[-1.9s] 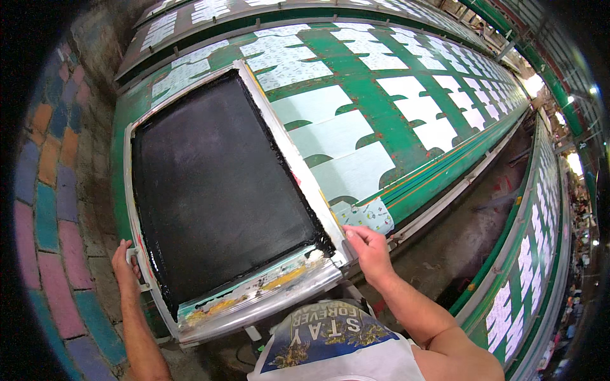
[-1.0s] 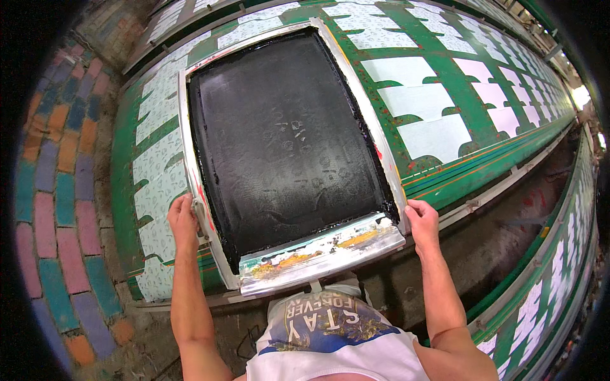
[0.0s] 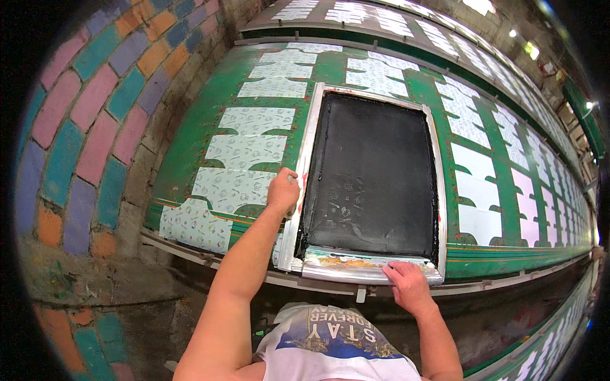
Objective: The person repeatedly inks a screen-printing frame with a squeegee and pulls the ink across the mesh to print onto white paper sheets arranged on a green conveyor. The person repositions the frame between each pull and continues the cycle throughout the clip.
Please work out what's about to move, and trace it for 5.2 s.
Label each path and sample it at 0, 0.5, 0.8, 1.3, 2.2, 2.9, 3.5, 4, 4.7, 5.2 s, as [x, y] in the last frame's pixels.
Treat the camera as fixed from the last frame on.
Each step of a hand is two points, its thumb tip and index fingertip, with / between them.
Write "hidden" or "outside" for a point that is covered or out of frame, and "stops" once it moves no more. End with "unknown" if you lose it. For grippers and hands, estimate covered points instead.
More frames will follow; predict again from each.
aluminium screen-printing frame with black inked mesh: [372, 176] [371, 182] [370, 179] [370, 179] [367, 180] [372, 182] [369, 181] [377, 181] [382, 180] [413, 177]
long paint-stained metal squeegee: [372, 268] [374, 263] [382, 233] [385, 130] [381, 131] [374, 260] [374, 271] [360, 269] [369, 276] [402, 268]
left hand: [292, 180]/[292, 176] [295, 179]/[292, 171] [292, 181]/[289, 177] [287, 189]/[284, 185] [284, 190]/[282, 186] [291, 180]/[288, 173] [283, 176]/[280, 171] [276, 177]/[272, 175] [279, 178]/[278, 179] [301, 162]/[300, 165]
right hand: [393, 285]/[385, 269] [392, 270]/[380, 257] [396, 240]/[386, 231] [393, 136]/[385, 130] [392, 135]/[385, 131] [388, 266]/[380, 252] [383, 287]/[382, 266] [432, 266]/[434, 258] [446, 261]/[440, 262] [470, 252]/[467, 250]

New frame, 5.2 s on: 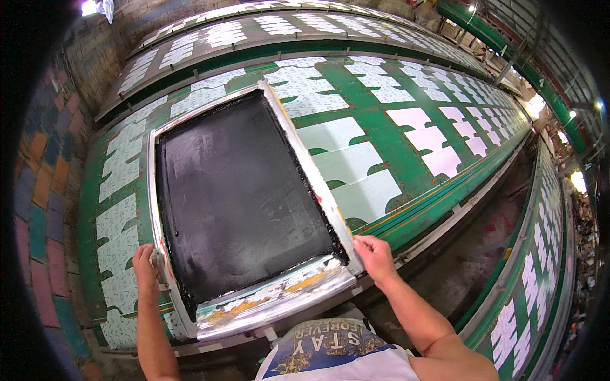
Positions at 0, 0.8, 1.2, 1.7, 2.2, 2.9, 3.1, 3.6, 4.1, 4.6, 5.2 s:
aluminium screen-printing frame with black inked mesh: [240, 205] [345, 169] [349, 170] [345, 177] [346, 175] [346, 176] [346, 175] [345, 175] [338, 174] [343, 176] [347, 181]
long paint-stained metal squeegee: [278, 299] [384, 250] [387, 246] [393, 244] [391, 219] [380, 218] [376, 218] [336, 129] [313, 102] [325, 117] [375, 197]
left hand: [150, 246]/[152, 248] [268, 210]/[266, 212] [283, 206]/[278, 208] [286, 208]/[278, 210] [284, 212]/[278, 205] [281, 212]/[277, 207] [282, 213]/[277, 210] [282, 219]/[279, 218] [285, 224]/[283, 223] [282, 224]/[280, 222] [280, 213]/[276, 210]
right hand: [354, 242]/[353, 239] [426, 207]/[423, 204] [430, 206]/[427, 204] [418, 248]/[410, 236] [402, 220]/[387, 211] [387, 222]/[371, 214] [385, 221]/[370, 216] [343, 134]/[330, 126] [321, 103]/[310, 99] [333, 119]/[325, 118] [384, 194]/[376, 193]

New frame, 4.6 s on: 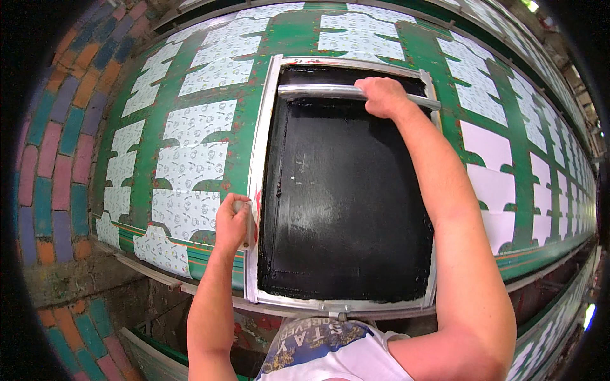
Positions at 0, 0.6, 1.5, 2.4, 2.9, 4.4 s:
aluminium screen-printing frame with black inked mesh: [351, 179] [347, 189] [352, 172] [359, 184] [398, 181] [501, 198]
long paint-stained metal squeegee: [362, 93] [360, 234] [354, 303] [346, 295] [375, 297] [481, 279]
left hand: [245, 205]/[245, 202] [250, 192]/[250, 186] [239, 185]/[237, 180] [238, 190]/[238, 193] [252, 181]/[252, 186] [431, 205]/[420, 200]
right hand: [372, 100]/[363, 94] [374, 238]/[363, 231] [373, 316]/[375, 300] [431, 277]/[433, 267] [460, 275]/[461, 264] [516, 265]/[520, 255]

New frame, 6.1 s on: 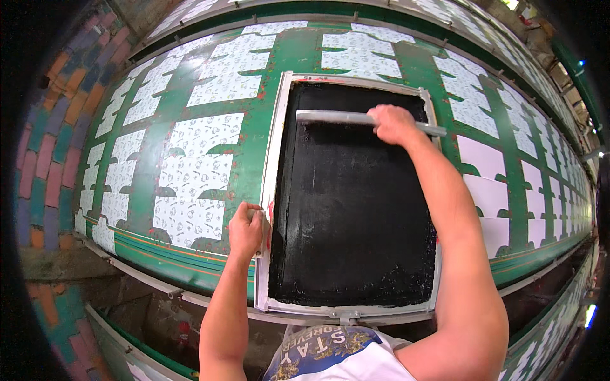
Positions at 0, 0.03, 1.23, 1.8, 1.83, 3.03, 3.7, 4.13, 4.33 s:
aluminium screen-printing frame with black inked mesh: [355, 190] [354, 185] [356, 195] [360, 190] [360, 189] [368, 190] [447, 186] [481, 194] [485, 194]
long paint-stained metal squeegee: [374, 120] [372, 112] [367, 261] [359, 295] [361, 295] [358, 302] [434, 284] [471, 280] [475, 279]
left hand: [258, 211]/[256, 209] [258, 211]/[256, 208] [257, 200]/[258, 192] [256, 195]/[257, 187] [256, 195]/[256, 187] [248, 195]/[247, 203] [338, 180]/[334, 187] [419, 201]/[412, 205] [428, 205]/[419, 208]
right hand: [381, 126]/[373, 122] [380, 121]/[373, 117] [379, 263]/[368, 255] [372, 307]/[359, 290] [371, 308]/[359, 291] [435, 280]/[436, 271] [487, 261]/[486, 255] [508, 259]/[507, 254] [510, 260]/[508, 256]

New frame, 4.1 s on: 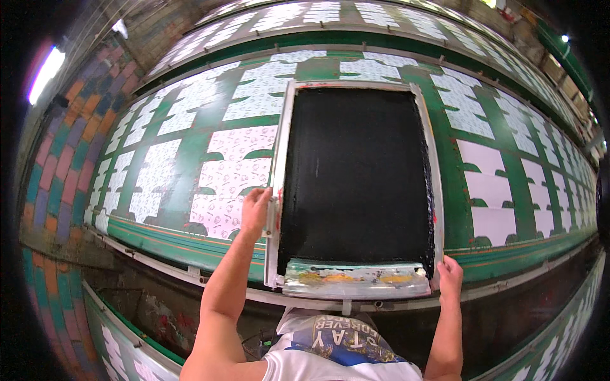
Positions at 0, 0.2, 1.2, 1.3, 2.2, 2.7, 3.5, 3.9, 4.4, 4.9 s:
aluminium screen-printing frame with black inked mesh: [356, 179] [366, 180] [372, 187] [372, 186] [373, 191] [370, 186] [373, 191] [375, 193] [377, 194] [369, 191]
long paint-stained metal squeegee: [356, 280] [367, 281] [379, 277] [377, 273] [388, 230] [380, 122] [382, 161] [386, 245] [382, 285] [357, 277]
left hand: [267, 189]/[269, 194] [278, 192]/[278, 197] [301, 196]/[291, 198] [301, 196]/[292, 197] [293, 202]/[292, 198] [288, 208]/[287, 206] [286, 206]/[285, 204] [289, 200]/[288, 195] [288, 195]/[288, 189] [283, 191]/[273, 196]
right hand: [438, 263]/[439, 257] [444, 265]/[444, 260] [396, 296]/[387, 282] [401, 287]/[387, 273] [398, 241]/[395, 232] [387, 127]/[381, 125] [390, 162]/[383, 159] [394, 247]/[386, 240] [390, 293]/[379, 277] [439, 275]/[446, 259]

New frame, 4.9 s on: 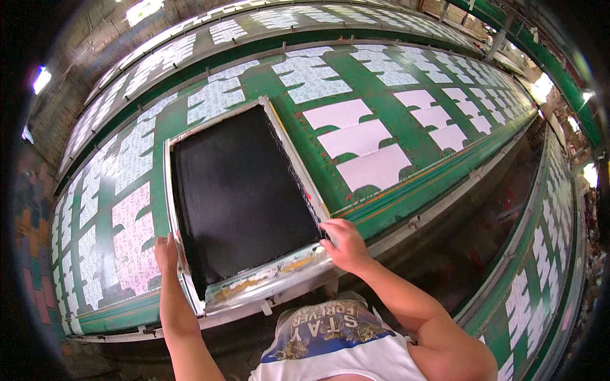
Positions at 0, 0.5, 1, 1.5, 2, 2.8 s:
aluminium screen-printing frame with black inked mesh: [242, 200] [241, 197] [245, 189] [304, 153] [359, 142] [358, 147]
long paint-stained metal squeegee: [271, 279] [275, 284] [273, 286] [347, 237] [402, 216] [406, 211]
left hand: [171, 234]/[168, 241] [169, 236]/[172, 245] [165, 234]/[170, 242] [216, 194]/[220, 202] [287, 177]/[288, 187] [306, 173]/[296, 182]
right hand: [322, 245]/[321, 228] [337, 240]/[339, 232] [344, 233]/[343, 227] [397, 193]/[396, 193] [435, 182]/[433, 180] [430, 213]/[423, 196]

